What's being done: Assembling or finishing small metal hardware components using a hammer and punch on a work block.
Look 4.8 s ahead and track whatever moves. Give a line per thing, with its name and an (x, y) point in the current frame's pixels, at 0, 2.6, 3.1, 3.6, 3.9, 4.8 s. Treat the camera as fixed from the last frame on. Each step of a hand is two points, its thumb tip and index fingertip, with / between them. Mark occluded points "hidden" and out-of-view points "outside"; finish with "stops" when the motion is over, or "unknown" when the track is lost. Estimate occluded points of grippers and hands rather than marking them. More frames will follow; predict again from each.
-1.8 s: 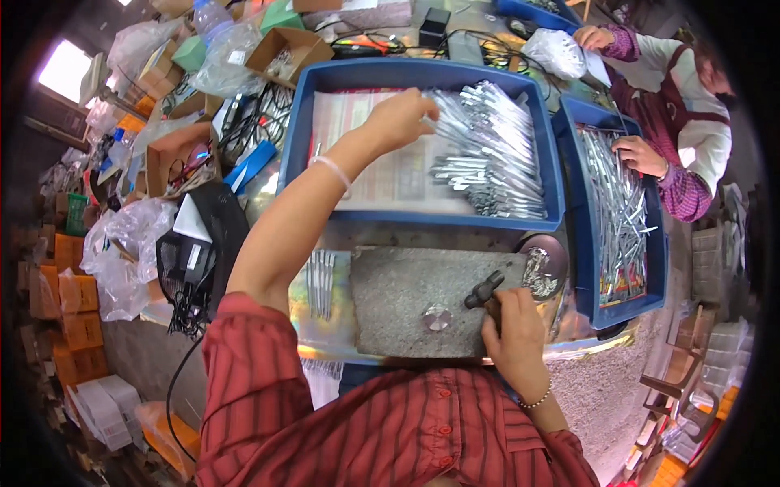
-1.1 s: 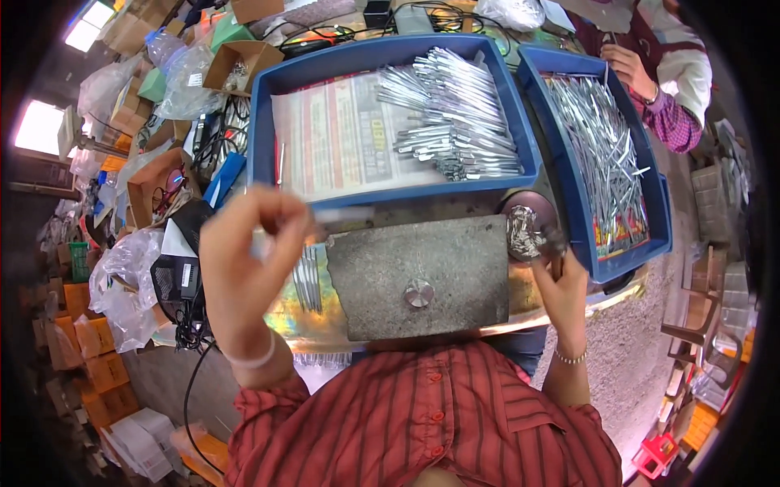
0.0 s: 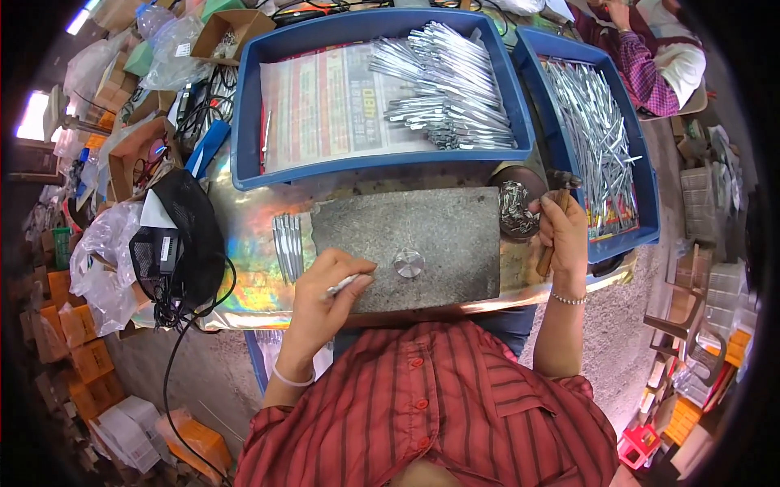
ball-peen hammer with wooden handle: (557, 213) (477, 265) (474, 267) stops
slim silver metal rod: (345, 284) (364, 265) (363, 272) (363, 270) (367, 268) (413, 303)
left hand: (367, 279)/(369, 270) (400, 270)/(402, 266) (400, 272)/(400, 268) (399, 270)/(399, 265) (401, 269)/(400, 265) (405, 281)/(419, 270)
right hand: (546, 200)/(545, 205) (459, 282)/(457, 266) stops

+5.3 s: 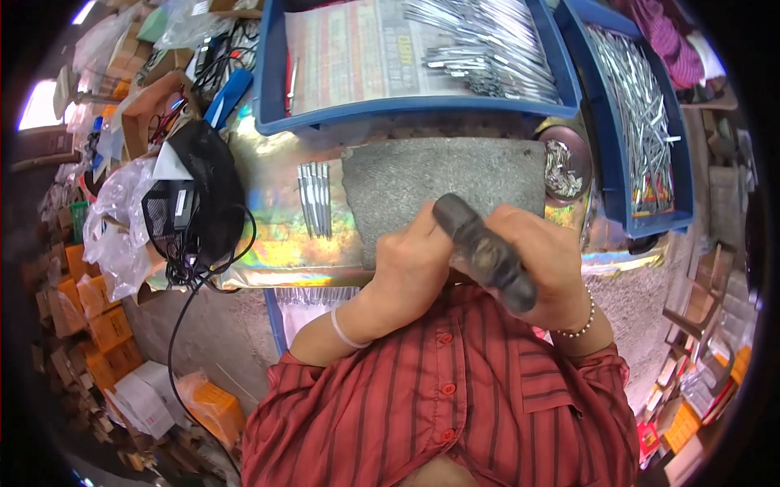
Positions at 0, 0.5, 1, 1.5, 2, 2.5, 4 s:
ball-peen hammer with wooden handle: (494, 262) (600, 280) (547, 289) (671, 441) (534, 284) (512, 201) (505, 192)
slim silver metal rod: (464, 248) (477, 234) (469, 231) (474, 227) (426, 216) (359, 201) (459, 247)
left hand: (453, 245)/(459, 234) (448, 230)/(460, 226) (448, 230)/(461, 224) (448, 229)/(463, 223) (446, 227)/(447, 224) (384, 211)/(399, 213) (448, 269)/(457, 251)
right hand: (465, 273)/(484, 248) (572, 319)/(593, 247) (555, 319)/(572, 263) (563, 334)/(574, 309) (569, 310)/(567, 274) (546, 231)/(550, 200) (480, 257)/(476, 247)

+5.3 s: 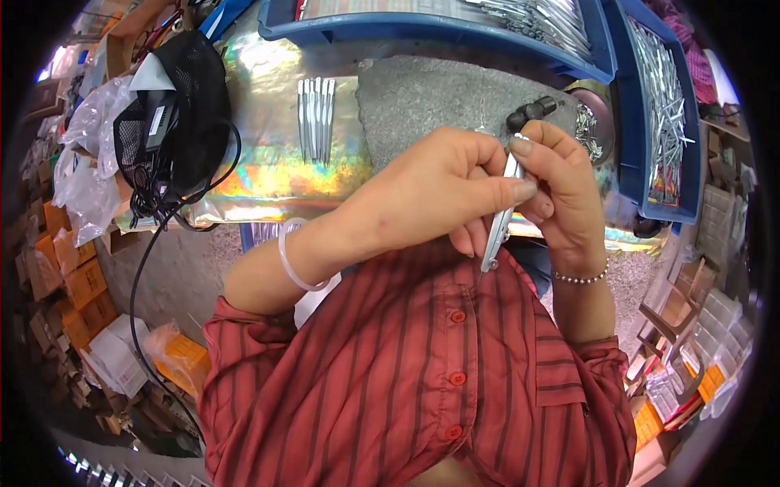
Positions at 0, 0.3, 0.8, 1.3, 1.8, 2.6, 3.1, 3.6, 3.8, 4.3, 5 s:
slim silver metal rod: (500, 207) (508, 220) (518, 241) (551, 250) (570, 247) (577, 203) (443, 190) (380, 141) (396, 136) (450, 170) (451, 203)
silver compass leg with thumbscrew: (505, 213) (512, 223) (521, 244) (548, 253) (565, 251) (631, 212) (624, 162) hidden hidden hidden hidden
left hand: (530, 186)/(505, 201) (545, 196)/(517, 210) (559, 221)/(526, 228) (586, 234)/(557, 241) (600, 235)/(574, 239) (600, 206)/(581, 210) (445, 178)/(453, 178) (363, 117)/(371, 106) (370, 121)/(373, 116) (433, 163)/(430, 164) (449, 224)/(448, 207)
right hand: (523, 141)/(528, 157) (536, 156)/(541, 170) (556, 179)/(558, 190) (581, 198)/(579, 209) (600, 199)/(597, 211) (660, 183)/(648, 187) (624, 184)/(633, 160) (547, 460)/outside (544, 457)/outside (503, 191)/(494, 165) (448, 171)/(453, 170)

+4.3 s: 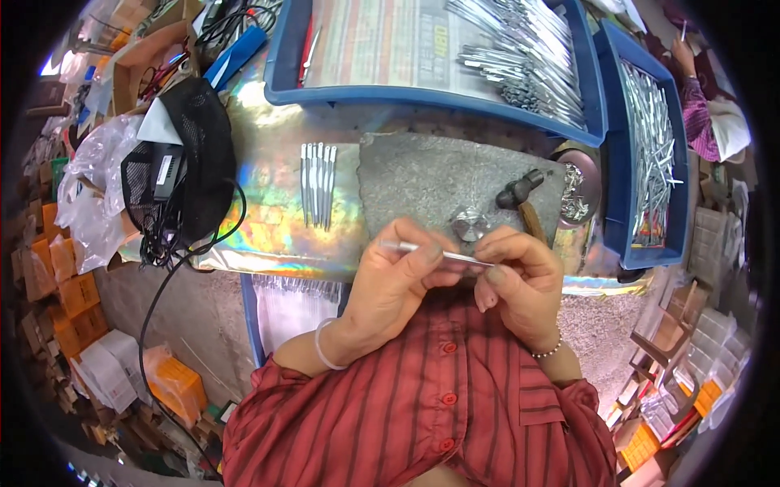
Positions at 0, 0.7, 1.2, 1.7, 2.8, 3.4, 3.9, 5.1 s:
slim silver metal rod: (441, 253) (444, 285) (442, 280) (435, 295) (427, 302) (419, 314) (419, 314) (415, 294)
left hand: (427, 247)/(424, 245) (438, 298)/(438, 282) (437, 290)/(435, 276) (437, 312)/(431, 278) (422, 306)/(439, 297) (414, 316)/(433, 310) (414, 316)/(431, 311) (412, 290)/(425, 290)
right hand: (486, 273)/(481, 249) (439, 256)/(443, 252) (433, 245)/(438, 245) (437, 250)/(426, 253) (417, 267)/(424, 262) (408, 279)/(417, 276) (406, 279)/(415, 276) (424, 256)/(426, 256)

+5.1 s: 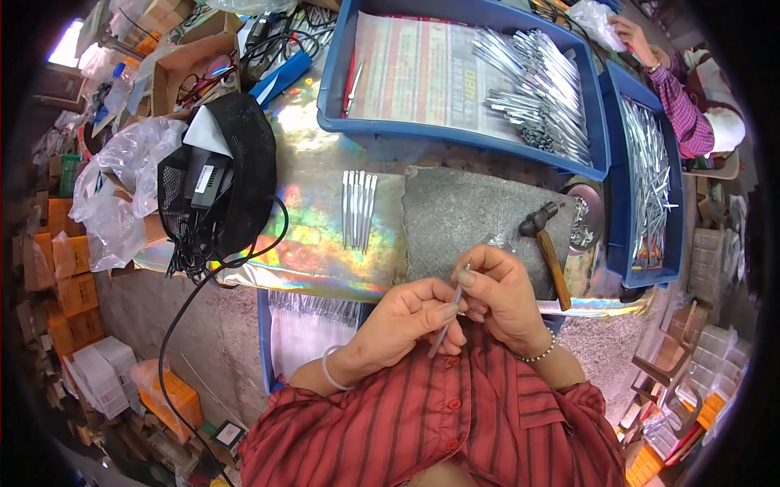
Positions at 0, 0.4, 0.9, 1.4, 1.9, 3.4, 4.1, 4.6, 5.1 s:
ball-peen hammer with wooden handle: (547, 250) (547, 250) (547, 250) (545, 242) (547, 239) (538, 270) (601, 227) (594, 217) (610, 237)
slim silver metal rod: (450, 312) (446, 306) (380, 288) (335, 198) (339, 200) (341, 206) stops
slim silver metal rod: hidden hidden hidden hidden hidden (472, 45) (461, 247) (444, 261) (441, 244)
left hand: (450, 307)/(459, 308) (442, 307)/(448, 298) (370, 311)/(384, 291) (339, 204)/(329, 194) (340, 199)/(331, 187) (462, 60)/(456, 57) (461, 253)/(458, 242) (461, 261)/(463, 250) (466, 258)/(472, 261)
right hand: (463, 276)/(463, 277) (461, 273)/(461, 273) (469, 276)/(470, 274) (561, 263)/(570, 242) (557, 259)/(565, 236) (529, 283)/(526, 273) (590, 236)/(598, 234) (586, 225)/(591, 232) (600, 236)/(596, 239)

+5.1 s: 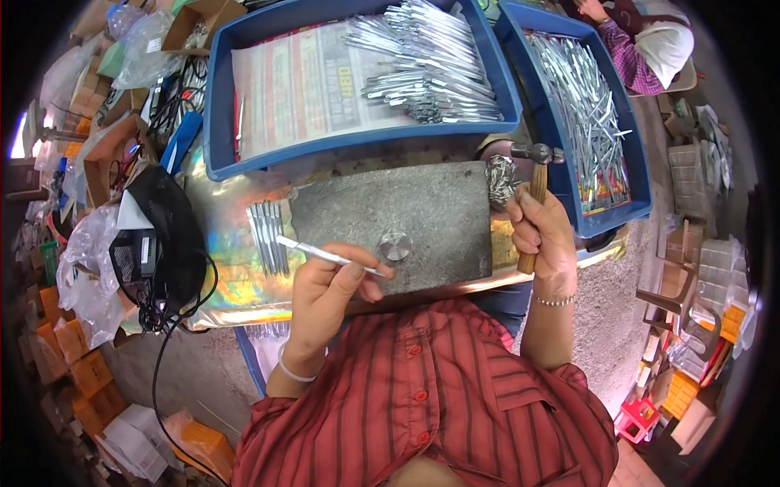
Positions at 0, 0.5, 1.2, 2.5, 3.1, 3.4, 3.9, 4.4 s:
ball-peen hammer with wooden handle: (536, 192) (459, 253) (443, 261) (457, 237) (455, 238) (467, 239) (479, 251) (506, 297)
slim silver metal rod: (329, 256) (364, 264) (350, 279) (353, 248) (361, 248) (412, 268) (426, 263) (432, 257)
left hand: (356, 263)/(369, 262) (382, 276)/(397, 271) (382, 294)/(385, 284) (387, 252)/(388, 249) (390, 252)/(392, 246) (393, 263)/(406, 251) (403, 266)/(404, 257) (404, 256)/(411, 251)
right hand: (526, 194)/(523, 197) (429, 297)/(432, 276) (415, 297)/(416, 283) (439, 268)/(440, 247) (438, 270)/(441, 249) (438, 276)/(438, 249) (473, 304)/(477, 244) (508, 332)/(505, 284)

